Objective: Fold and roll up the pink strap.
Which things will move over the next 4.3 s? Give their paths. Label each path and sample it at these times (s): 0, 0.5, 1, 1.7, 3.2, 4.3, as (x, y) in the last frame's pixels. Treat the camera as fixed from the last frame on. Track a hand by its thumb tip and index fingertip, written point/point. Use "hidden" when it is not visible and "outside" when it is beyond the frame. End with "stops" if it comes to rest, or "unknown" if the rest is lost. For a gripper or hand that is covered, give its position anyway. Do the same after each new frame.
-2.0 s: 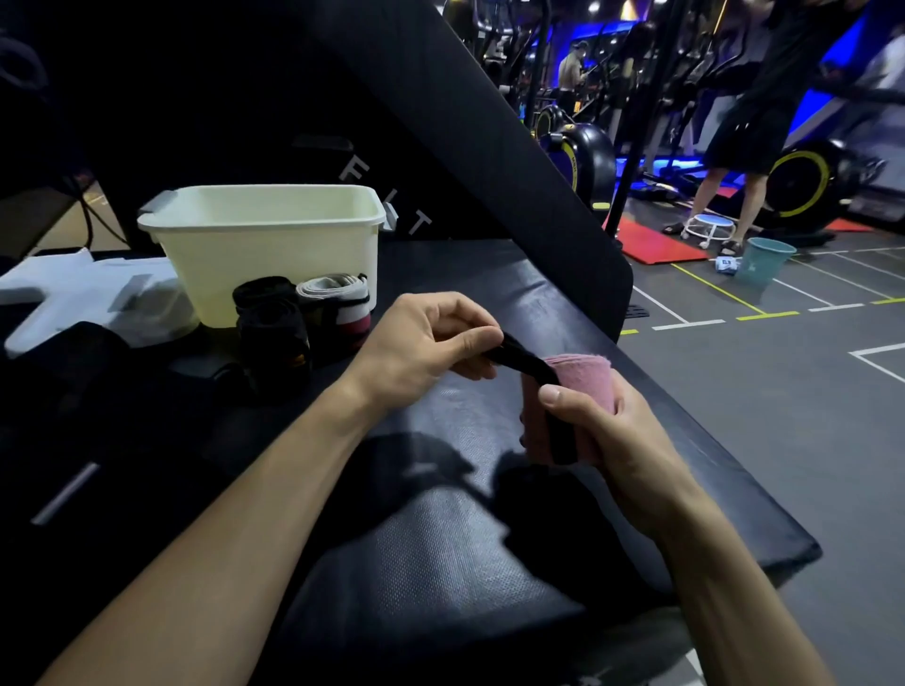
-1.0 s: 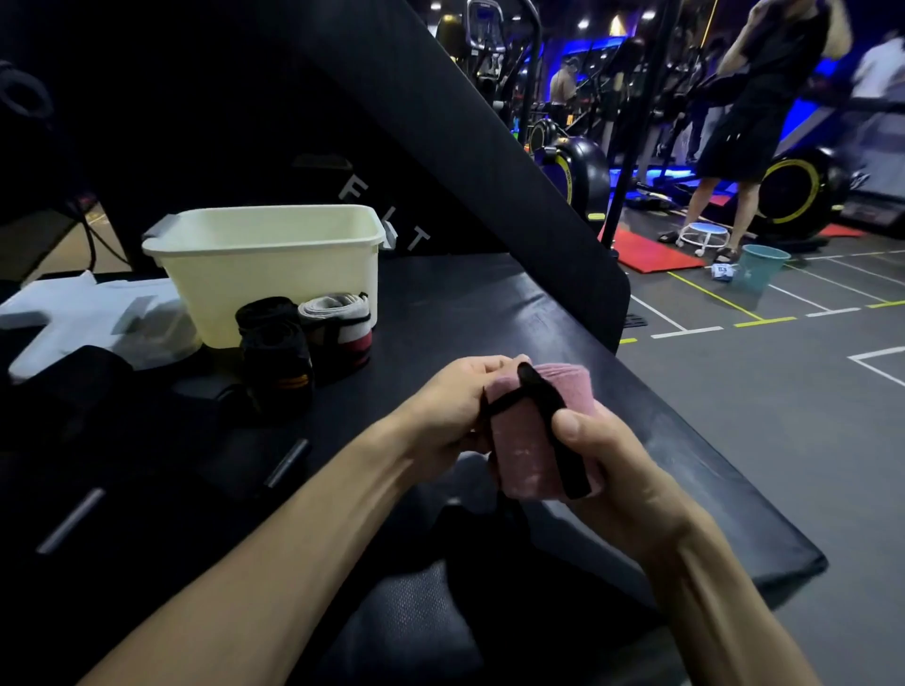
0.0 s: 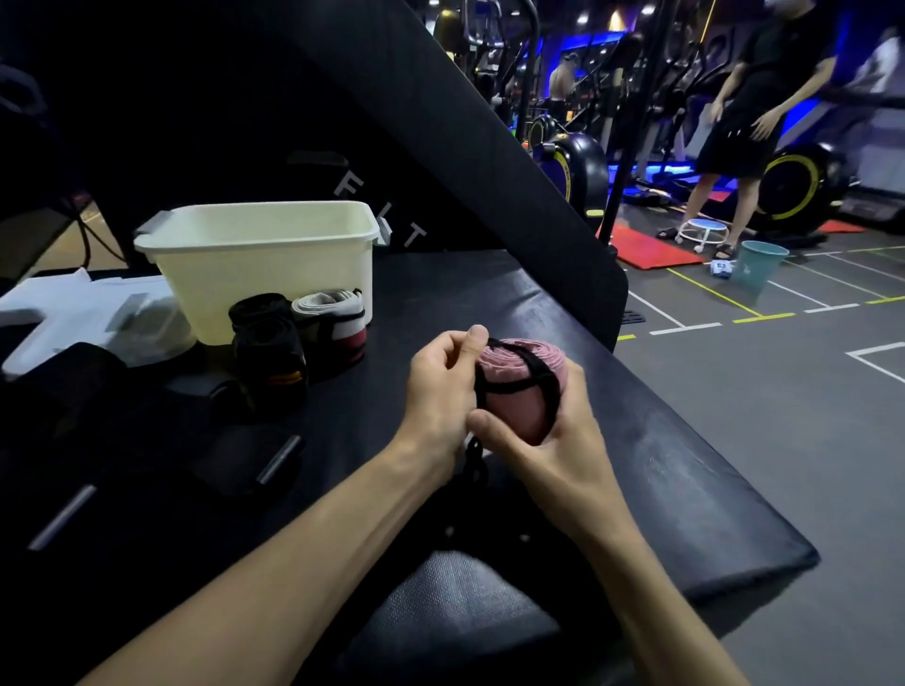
pink strap with black loop: (519, 388) (508, 388) (542, 373) (530, 392) (515, 409) (520, 396)
left hand: (482, 327)/(492, 354) (494, 332)/(519, 359) (503, 324)/(520, 355) (502, 381)/(492, 389) (492, 375)/(485, 403) (514, 378)/(522, 334)
right hand: (471, 420)/(518, 350) (487, 424)/(502, 348) (491, 402)/(536, 341) (498, 434)/(525, 361) (504, 443)/(507, 379) (562, 343)/(518, 369)

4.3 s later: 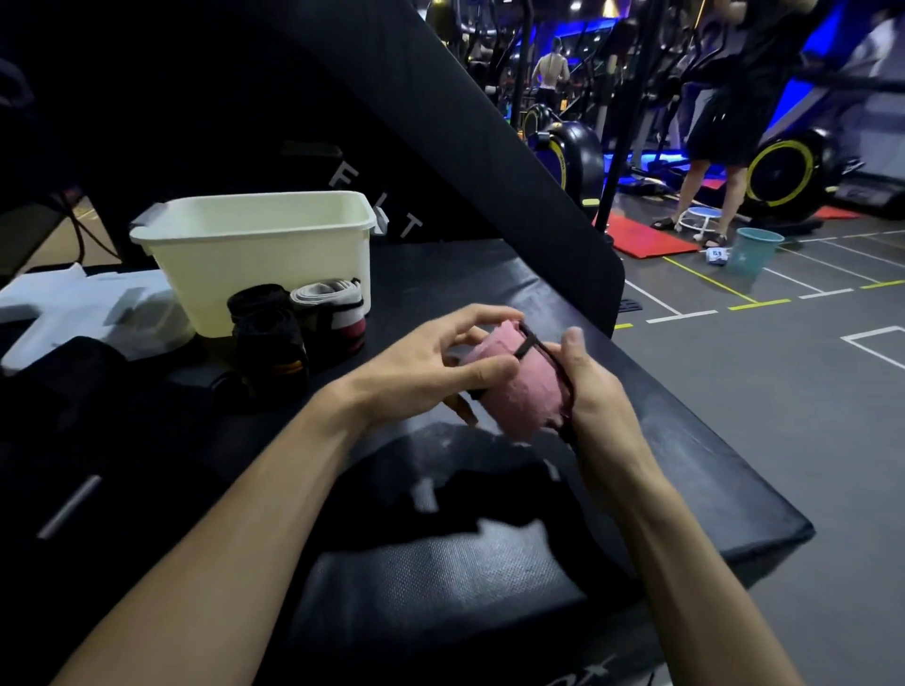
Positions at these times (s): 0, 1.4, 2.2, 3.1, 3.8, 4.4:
pink strap with black loop: (520, 379) (499, 321) (515, 345) (527, 391) (535, 399) (519, 415)
left hand: (514, 361)/(522, 318) (485, 317)/(491, 315) (482, 366)/(491, 320) (506, 363)/(487, 370) (517, 379)/(527, 360) (507, 376)/(519, 378)
right hand: (561, 326)/(518, 354) (548, 332)/(537, 340) (545, 345)/(531, 350) (553, 363)/(553, 369) (568, 369)/(565, 380) (538, 380)/(543, 380)

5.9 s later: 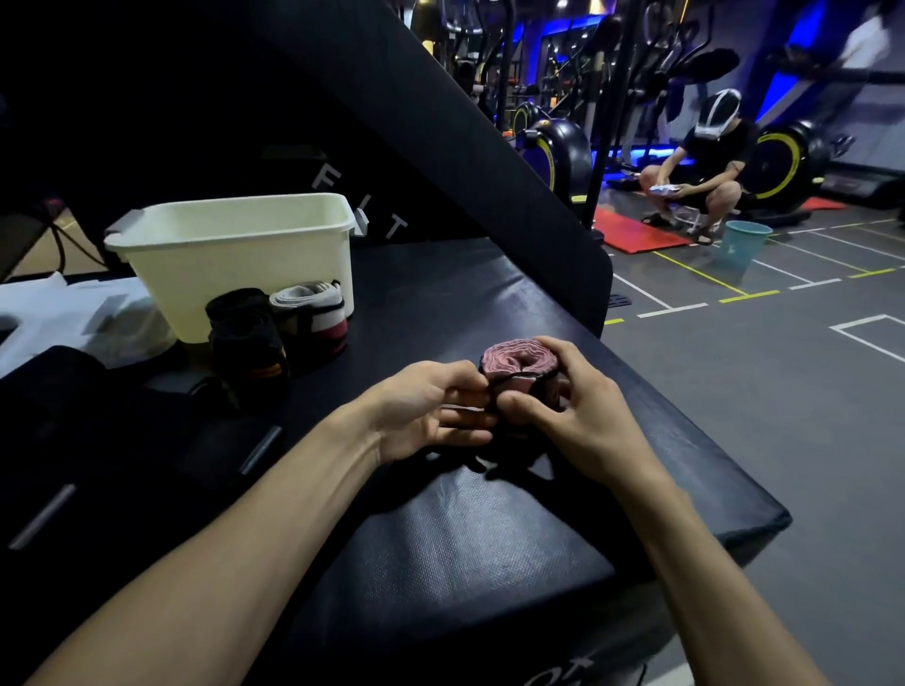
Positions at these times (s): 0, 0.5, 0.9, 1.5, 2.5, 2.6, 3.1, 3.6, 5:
left hand: (488, 385)/(497, 392) (496, 373)/(492, 349) (490, 366)/(505, 359) (489, 355)/(490, 359) (487, 365)/(483, 364) (485, 364)/(482, 364) (491, 372)/(482, 374) (501, 370)/(497, 357) (505, 345)/(484, 328)
right hand: (501, 400)/(527, 343) (514, 376)/(537, 334) (495, 373)/(508, 361) (495, 372)/(513, 359) (501, 367)/(507, 353) (497, 369)/(511, 353) (495, 375)/(511, 356) (503, 365)/(527, 352) (532, 327)/(477, 344)

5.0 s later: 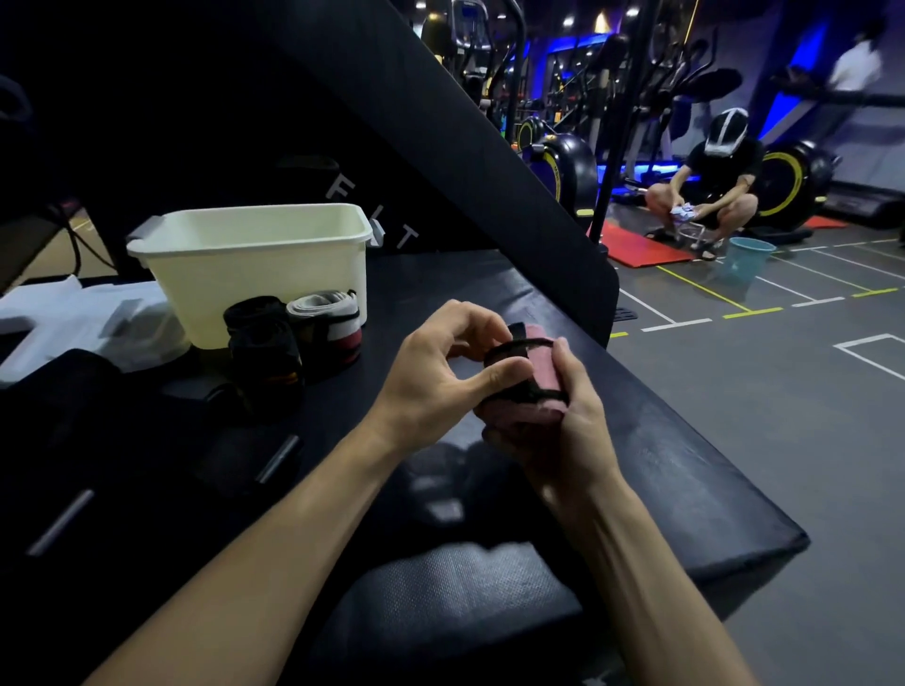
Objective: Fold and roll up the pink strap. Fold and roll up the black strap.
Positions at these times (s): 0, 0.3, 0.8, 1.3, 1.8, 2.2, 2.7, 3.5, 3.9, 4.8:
pink strap with black loop: (526, 376) (510, 383) (457, 389) (366, 381) (208, 316) (169, 344) (178, 348) stops
black wrist strap: (149, 424) (149, 424) (149, 424) (159, 457) (170, 477) (115, 448) (231, 424) (338, 519) (401, 475) (450, 424)
left hand: (528, 359)/(506, 341) (524, 358)/(495, 351) (412, 372)/(405, 362) (208, 502)/(214, 436) (137, 522)/(173, 473) (50, 450)/(82, 412) (159, 486)/(159, 457) (281, 398)/(303, 362) (347, 378)/(360, 355) (392, 429)/(418, 394)
right hand: (553, 341)/(499, 357) (528, 338)/(479, 345) (430, 387)/(446, 364) (294, 421)/(319, 355) (135, 345)/(156, 303) outside/(62, 376) (303, 338)/(288, 345) (457, 516)/(437, 518) (481, 465)/(492, 478) (467, 357)/(457, 304)

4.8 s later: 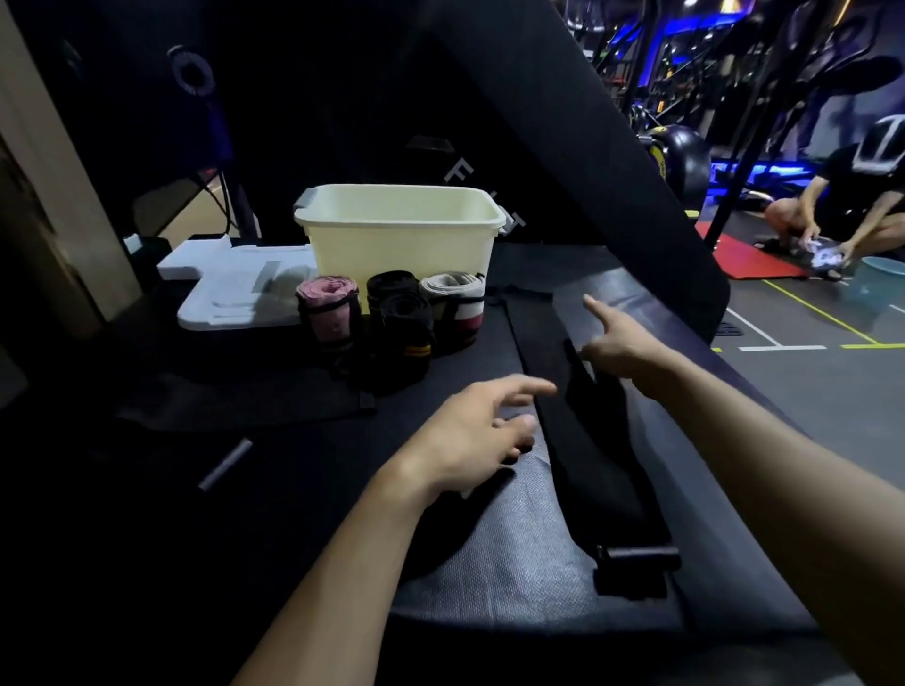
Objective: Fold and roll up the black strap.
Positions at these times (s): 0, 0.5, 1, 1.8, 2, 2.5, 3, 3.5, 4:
black wrist strap: (577, 417) (576, 451) (557, 473) stops
black wrist strap: (219, 402) (219, 402) (253, 389) (396, 369) (484, 347) (570, 374) (590, 383) (576, 411) (578, 408)
left hand: (528, 414)/(556, 384) (529, 483)/(570, 500) (294, 425)/(287, 391) (355, 431)/(365, 383) (372, 420)/(373, 386) (512, 408)/(539, 411) (565, 414)/(570, 413) (558, 443)/(572, 460) (559, 447)/(561, 476)
right hand: (588, 354)/(582, 299) (536, 405)/(522, 394) (389, 444)/(356, 385) (529, 245)/(524, 270) (702, 181)/(683, 213) (694, 293)/(677, 277) (565, 253)/(555, 247) (542, 295)/(530, 292) (558, 264)/(550, 261)

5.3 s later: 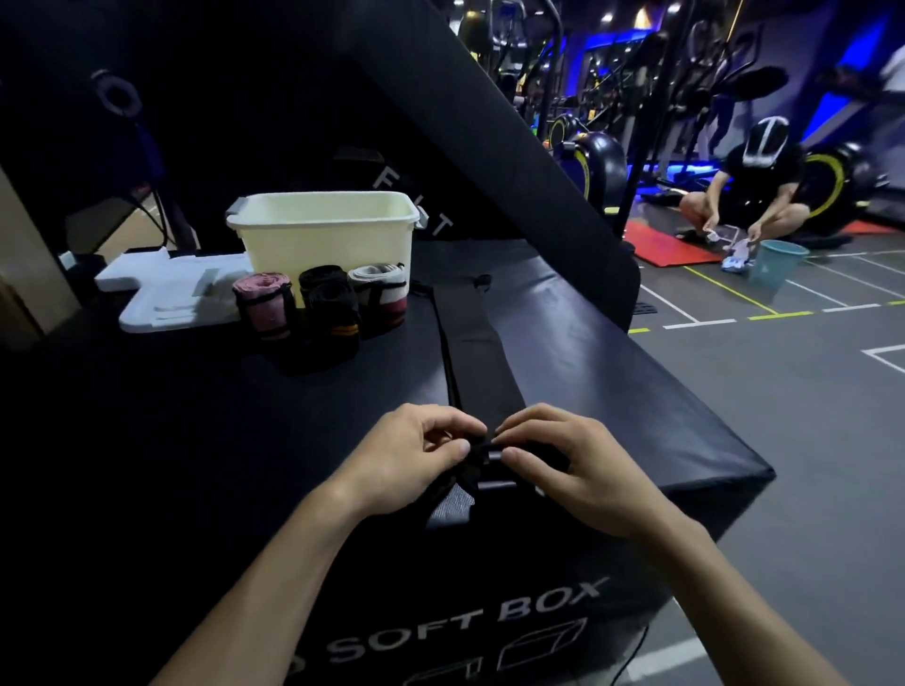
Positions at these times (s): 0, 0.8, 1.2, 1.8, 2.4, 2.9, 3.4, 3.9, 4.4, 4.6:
black wrist strap: (478, 368) (479, 376) (476, 378) (474, 384) (478, 372) (481, 363) (487, 376) (496, 376) (491, 362) (494, 384)
left hand: (464, 445)/(484, 432) (466, 445)/(465, 441) (511, 494)/(487, 488) (509, 533)/(521, 520) (494, 458)/(513, 422) (504, 437)/(502, 393) (508, 464)/(506, 447) (522, 471)/(521, 451) (500, 415)/(514, 408) (481, 398)/(469, 397)
right hand: (504, 451)/(495, 445) (518, 457)/(511, 434) (512, 442)/(521, 424) (503, 464)/(511, 441) (523, 449)/(513, 423) (524, 448)/(523, 397) (535, 455)/(551, 396) (546, 467)/(556, 402) (527, 495)/(521, 443) (519, 507)/(513, 454)

